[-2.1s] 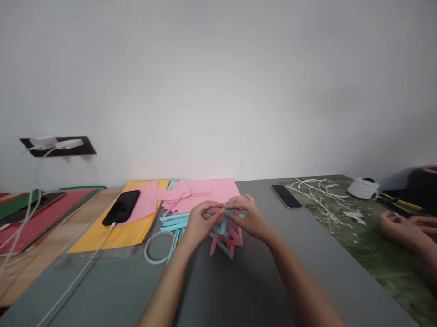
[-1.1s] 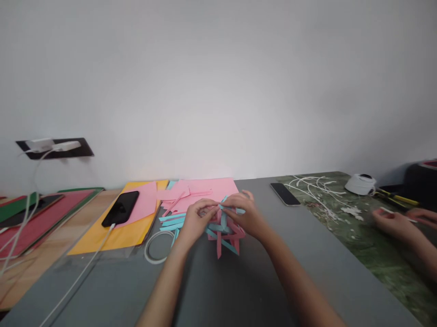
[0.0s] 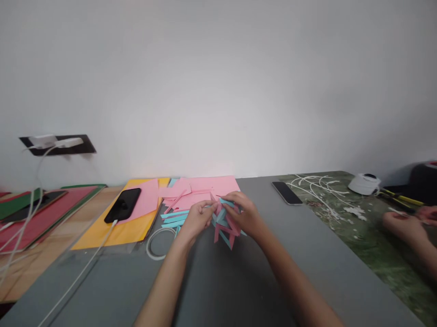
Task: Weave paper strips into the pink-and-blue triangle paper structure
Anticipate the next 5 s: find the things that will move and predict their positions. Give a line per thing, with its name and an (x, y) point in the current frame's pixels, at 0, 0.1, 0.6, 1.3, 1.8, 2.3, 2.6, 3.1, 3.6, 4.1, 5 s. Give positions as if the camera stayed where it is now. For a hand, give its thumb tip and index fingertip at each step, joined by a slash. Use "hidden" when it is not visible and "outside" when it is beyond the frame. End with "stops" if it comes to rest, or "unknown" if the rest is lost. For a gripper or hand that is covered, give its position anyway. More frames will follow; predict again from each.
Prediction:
left hand: (221, 204)/(220, 207) (220, 203)/(219, 209) (222, 203)/(217, 204) (210, 200)/(212, 191) (211, 199)/(217, 190) (214, 204)/(221, 201) (219, 205)/(220, 208) (225, 205)/(227, 209) (225, 204)/(227, 207) stops

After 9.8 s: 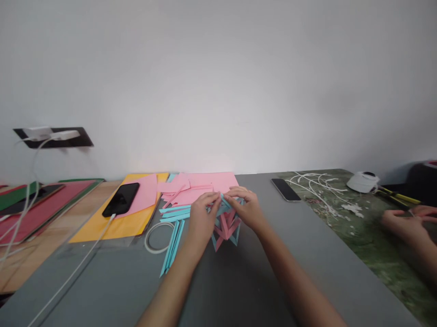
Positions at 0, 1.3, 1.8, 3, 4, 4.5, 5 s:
left hand: (221, 200)/(224, 196) (221, 199)/(224, 196) (221, 199)/(222, 198) (211, 198)/(215, 196) (221, 202)/(222, 203) (220, 204)/(220, 203) (214, 198)/(214, 198)

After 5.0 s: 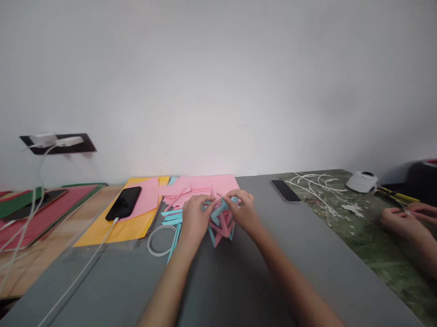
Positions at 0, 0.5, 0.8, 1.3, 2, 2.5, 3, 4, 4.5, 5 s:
pink-and-blue woven paper triangle structure: (223, 221) (223, 218) (224, 217) (229, 220) (227, 203) (223, 207) (228, 216) stops
folded blue paper strip: hidden hidden hidden hidden hidden hidden hidden (189, 210) (184, 201) (187, 203)
left hand: (215, 201)/(215, 200) (205, 209)/(205, 204) (203, 210)/(206, 203) (196, 207)/(200, 202) (211, 225)/(210, 214) (206, 221)/(207, 224) (206, 223)/(207, 213) (179, 222)/(180, 220) (177, 209)/(178, 207) (179, 207)/(181, 203)
right hand: (226, 198)/(226, 201) (236, 200)/(233, 199) (242, 198)/(239, 196) (242, 197)/(241, 199) (235, 200)/(232, 204) (232, 211)/(231, 213) (234, 213)/(235, 215) (242, 214)/(244, 216) (247, 211)/(246, 212) (255, 202)/(254, 204)

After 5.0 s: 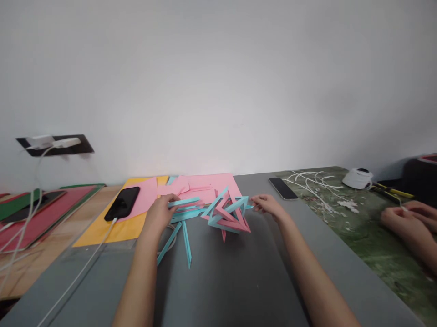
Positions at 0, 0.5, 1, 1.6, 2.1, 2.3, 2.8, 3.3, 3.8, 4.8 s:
pink-and-blue woven paper triangle structure: (227, 213) (227, 213) (227, 213) (225, 212) (225, 211) (224, 210) (223, 211) (222, 212) (221, 214) (217, 216)
folded blue paper strip: (184, 202) (222, 193) (249, 176) (259, 200) (244, 206) (239, 207) (238, 211) (236, 208) (235, 211) (254, 206)
left hand: (177, 207)/(179, 202) (206, 198)/(212, 196) (225, 207)/(216, 191) (222, 209)/(218, 207) (220, 207)/(215, 205) (218, 206)/(213, 205) (218, 209)/(214, 209) (210, 199)/(205, 191) (214, 209)/(214, 202) (211, 203)/(210, 197)
right hand: (252, 200)/(251, 202) (242, 191)/(239, 184) (270, 177)/(268, 176) (281, 197)/(277, 197) (258, 208)/(257, 207) (253, 209)/(250, 208) (247, 215)/(245, 213) (245, 214)/(242, 211) (243, 216)/(240, 213) (277, 209)/(274, 207)

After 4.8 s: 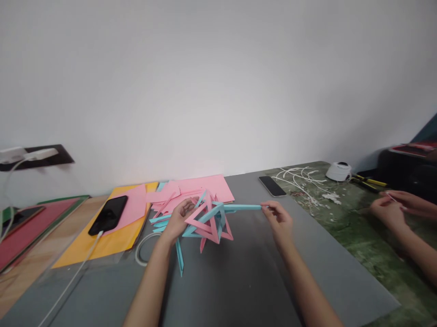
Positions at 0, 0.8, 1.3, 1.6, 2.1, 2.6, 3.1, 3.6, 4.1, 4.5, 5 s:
pink-and-blue woven paper triangle structure: (208, 221) (211, 220) (211, 220) (211, 220) (208, 218) (210, 211) (203, 203) (211, 204) (219, 209) (228, 226) (223, 219)
folded blue paper strip: (243, 207) (233, 208) (230, 210) (229, 210) (246, 201) (244, 203) (241, 205) (237, 209) stops
left hand: (200, 208)/(199, 202) (202, 208)/(201, 205) (202, 208)/(203, 205) (203, 209)/(203, 205) (198, 208)/(198, 203) (197, 208)/(194, 201) (192, 204)/(192, 200) (200, 206)/(197, 198) (202, 216)/(201, 201) (193, 202)/(199, 205) (211, 213)/(209, 206)
right hand: (264, 208)/(262, 207) (247, 213)/(244, 211) (242, 217)/(240, 213) (243, 219)/(240, 215) (266, 207)/(265, 204) (264, 207)/(262, 203) (259, 208)/(259, 206) (250, 213)/(251, 211) (250, 213)/(249, 212) (249, 213)/(247, 212) (252, 212)/(251, 209)

